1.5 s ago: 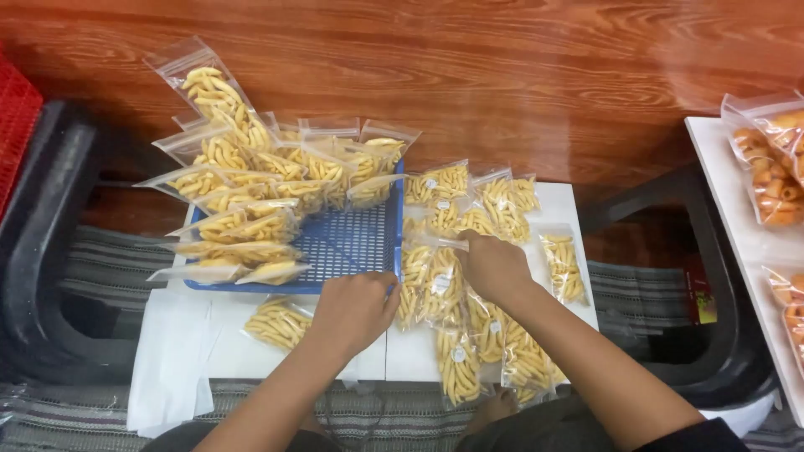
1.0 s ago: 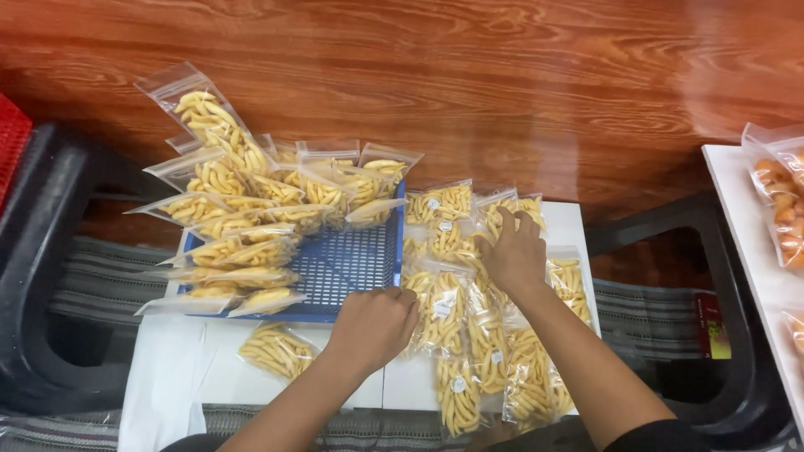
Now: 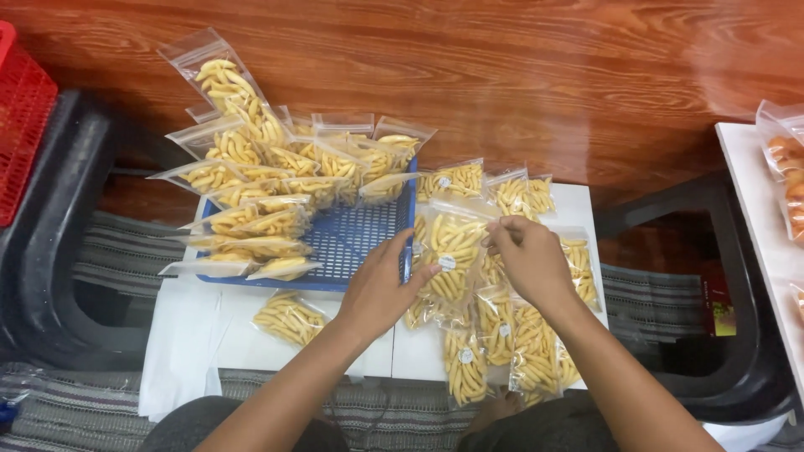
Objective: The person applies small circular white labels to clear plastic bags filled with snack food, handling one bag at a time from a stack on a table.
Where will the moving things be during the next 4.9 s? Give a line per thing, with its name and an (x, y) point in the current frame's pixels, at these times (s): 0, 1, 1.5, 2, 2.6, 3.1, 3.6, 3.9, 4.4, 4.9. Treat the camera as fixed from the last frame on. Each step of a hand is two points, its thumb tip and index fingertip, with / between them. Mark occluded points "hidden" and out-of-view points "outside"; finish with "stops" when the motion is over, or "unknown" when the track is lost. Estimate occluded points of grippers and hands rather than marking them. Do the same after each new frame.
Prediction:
labeled zip bag of snack sticks: (450, 305) (450, 305) (457, 280) (453, 243) (487, 216) (488, 214) (478, 217) (487, 200) (441, 252) (441, 266)
labeled zip bag of snack sticks: (450, 251) (422, 246) (429, 229) (401, 221) (429, 238) (437, 256) (434, 242) (438, 236) (444, 225) (450, 215)
labeled zip bag of snack sticks: (495, 261) (495, 261) (495, 261) hidden hidden (520, 255) (507, 246) stops
left hand: (436, 265)/(410, 232) (431, 275)/(409, 255) (436, 251)/(410, 210) (414, 227)/(378, 194) (434, 253)/(433, 212) (435, 277)/(433, 232) (440, 280)/(444, 243) (462, 251)/(440, 199) (446, 272)/(427, 248) (436, 271)/(435, 245)
right hand: (489, 235)/(489, 233) (462, 268)/(489, 236) (485, 250)/(497, 260) (457, 242)/(477, 242) (497, 242)/(499, 237) (533, 236)/(542, 233) (522, 210)/(515, 213) (542, 178)/(536, 186) (497, 222)/(499, 225) (493, 224)/(536, 203)

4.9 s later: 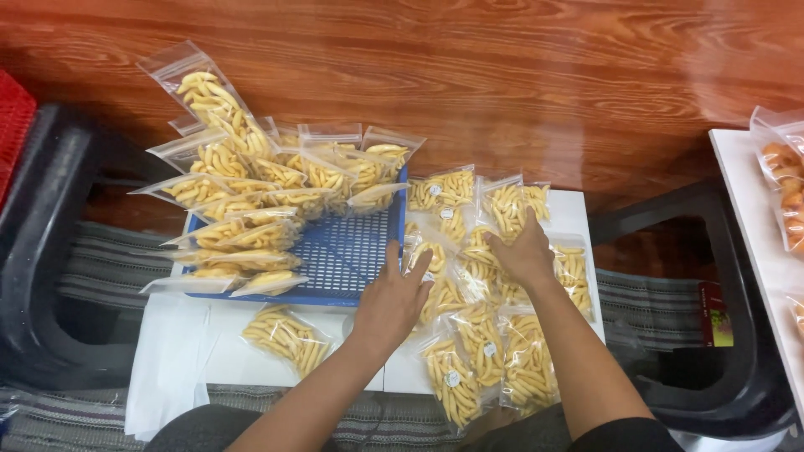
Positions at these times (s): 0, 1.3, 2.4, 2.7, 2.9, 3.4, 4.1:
clear zip bag of yellow snack sticks: (507, 211) (470, 223) (300, 325) (230, 367) (216, 367) (292, 341) (333, 329)
labeled zip bag of snack sticks: (435, 276) (412, 291) stops
white label backing strip with roll: (363, 341) (363, 341) (363, 341) (363, 341) (361, 345) (373, 349) (381, 341)
left hand: (427, 284)/(426, 256) (439, 278)/(421, 250) (360, 279)/(338, 244) (335, 281)/(246, 203) (326, 287)/(353, 261) (346, 323)/(361, 334) (370, 334)/(371, 320)
right hand: (486, 234)/(529, 211) (489, 238)/(508, 221) (360, 389)/(373, 374) (340, 381)/(357, 372) (347, 380)/(361, 373) (382, 352)/(381, 343) (386, 342)/(382, 332)

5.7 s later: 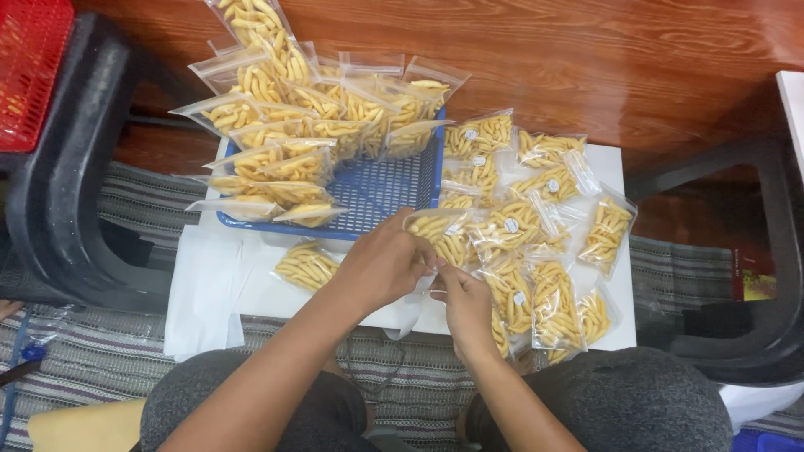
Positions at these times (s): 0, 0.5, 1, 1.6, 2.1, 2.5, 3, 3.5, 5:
clear zip bag of yellow snack sticks: (436, 232) (400, 224) (393, 222) (414, 218) (444, 225) (464, 250) (506, 228) (467, 208) (467, 244)
white label backing strip with roll: (423, 286) (430, 297) (415, 324) stops
small round white label: hidden (430, 241) (427, 232) (478, 202) (521, 178) (528, 163) (588, 148) (577, 164) (527, 153)
left hand: (424, 269)/(427, 268) (425, 240)/(428, 225) (420, 229)/(424, 221) (427, 236)/(451, 208) (421, 188)/(442, 190) (467, 205)/(466, 212) (457, 252)/(459, 256) (404, 183)/(406, 197) (446, 206)/(445, 202)
right hand: (439, 261)/(428, 273) (447, 258)/(439, 288) (440, 256)/(444, 229) (488, 238)/(498, 216) (491, 209)/(509, 182) (518, 189)/(520, 177) (570, 162)/(573, 157) (540, 187)/(562, 176) (506, 203)/(525, 167)

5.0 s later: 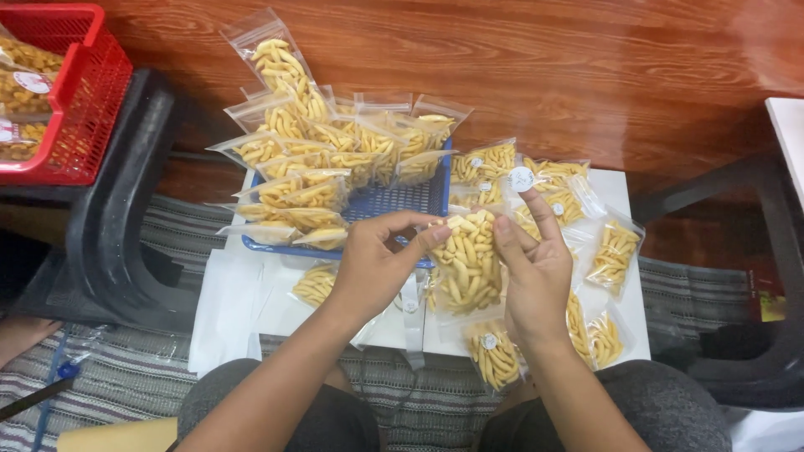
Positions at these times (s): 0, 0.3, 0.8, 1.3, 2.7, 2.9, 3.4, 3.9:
clear zip bag of yellow snack sticks: (467, 264) (458, 277) (470, 267) (467, 277) (481, 242) (463, 245) (444, 231) (441, 249)
small round white label: (521, 180) (520, 176) (542, 181) (530, 177) (552, 183) (503, 184) (526, 194) (500, 202)
left hand: (445, 228)/(446, 225) (447, 220)/(447, 224) (454, 233)/(450, 244) (442, 226)/(458, 247) (448, 232)/(447, 236) (433, 229)/(425, 237) (399, 190)/(399, 198) (412, 215)/(403, 179)
right hand: (502, 225)/(521, 192) (495, 227)/(515, 188) (499, 233)/(543, 190) (499, 241)/(531, 195) (491, 235)/(552, 194) (460, 277)/(516, 192) (438, 254)/(521, 200) (477, 243)/(503, 213)

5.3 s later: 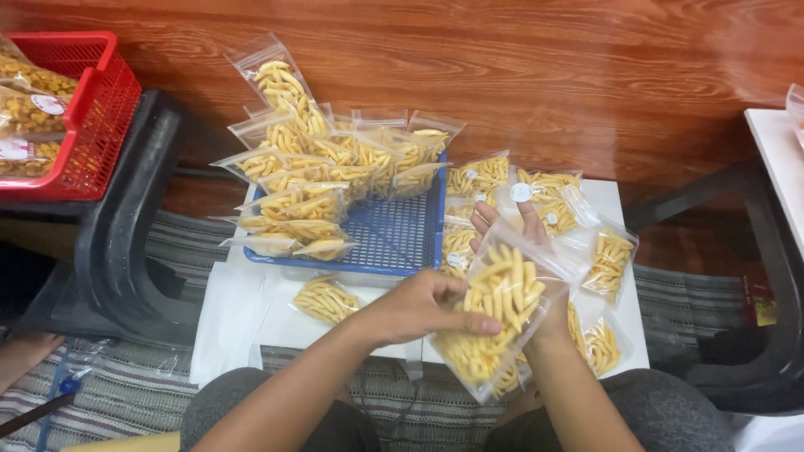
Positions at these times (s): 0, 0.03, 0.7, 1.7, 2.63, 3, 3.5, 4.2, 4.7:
clear zip bag of yellow snack sticks: (498, 308) (494, 299) (445, 247) (457, 244) (458, 239) (456, 240) (457, 238) (440, 220) (453, 228)
small round white label: (520, 192) (519, 192) (498, 208) (511, 199) (530, 199) (536, 201) (524, 201) (477, 252) (457, 249)
left hand: (500, 334)/(492, 319) (494, 320)/(486, 301) (422, 226)/(442, 249) (465, 243)/(452, 216) (462, 250)/(449, 212) (464, 252)/(452, 213) (461, 255)/(444, 211) (429, 233)/(412, 190) (437, 238)/(431, 196)
right hand: (535, 221)/(518, 194) (542, 219)/(518, 192) (472, 261)/(500, 224) (488, 239)/(513, 213) (488, 265)/(534, 223) (480, 255)/(538, 212) (480, 255)/(527, 213) (487, 261)/(476, 270) (471, 257)/(464, 253)

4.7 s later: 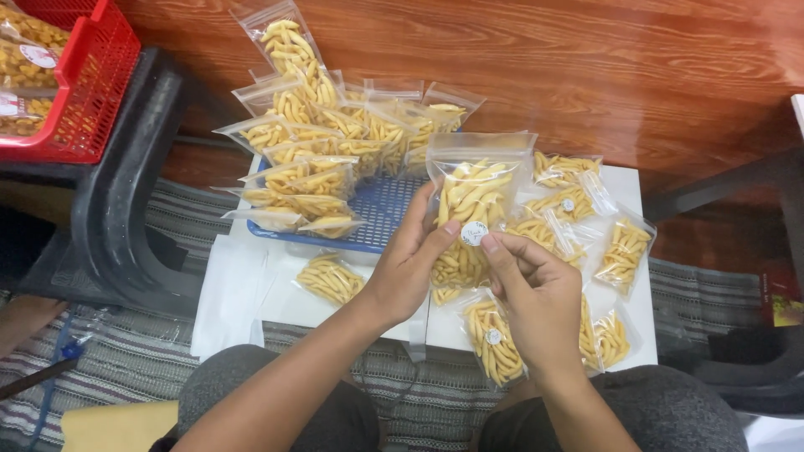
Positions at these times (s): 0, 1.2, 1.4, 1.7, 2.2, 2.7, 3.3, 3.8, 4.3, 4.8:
left hand: (455, 221)/(448, 176) (453, 223)/(445, 178) (457, 223)/(448, 180) (456, 223)/(446, 177) (442, 217)/(433, 174) (456, 225)/(442, 176) (451, 223)/(443, 178) (448, 229)/(453, 182) (446, 223)/(447, 181) (468, 240)/(460, 174)
right hand: (489, 243)/(480, 238) (481, 243)/(472, 239) (475, 245)/(463, 242) (473, 248)/(469, 240) (476, 245)/(471, 242) (471, 242)/(469, 241) (482, 233)/(519, 200) (487, 241)/(502, 198) (484, 250)/(510, 202) (493, 241)/(510, 196)

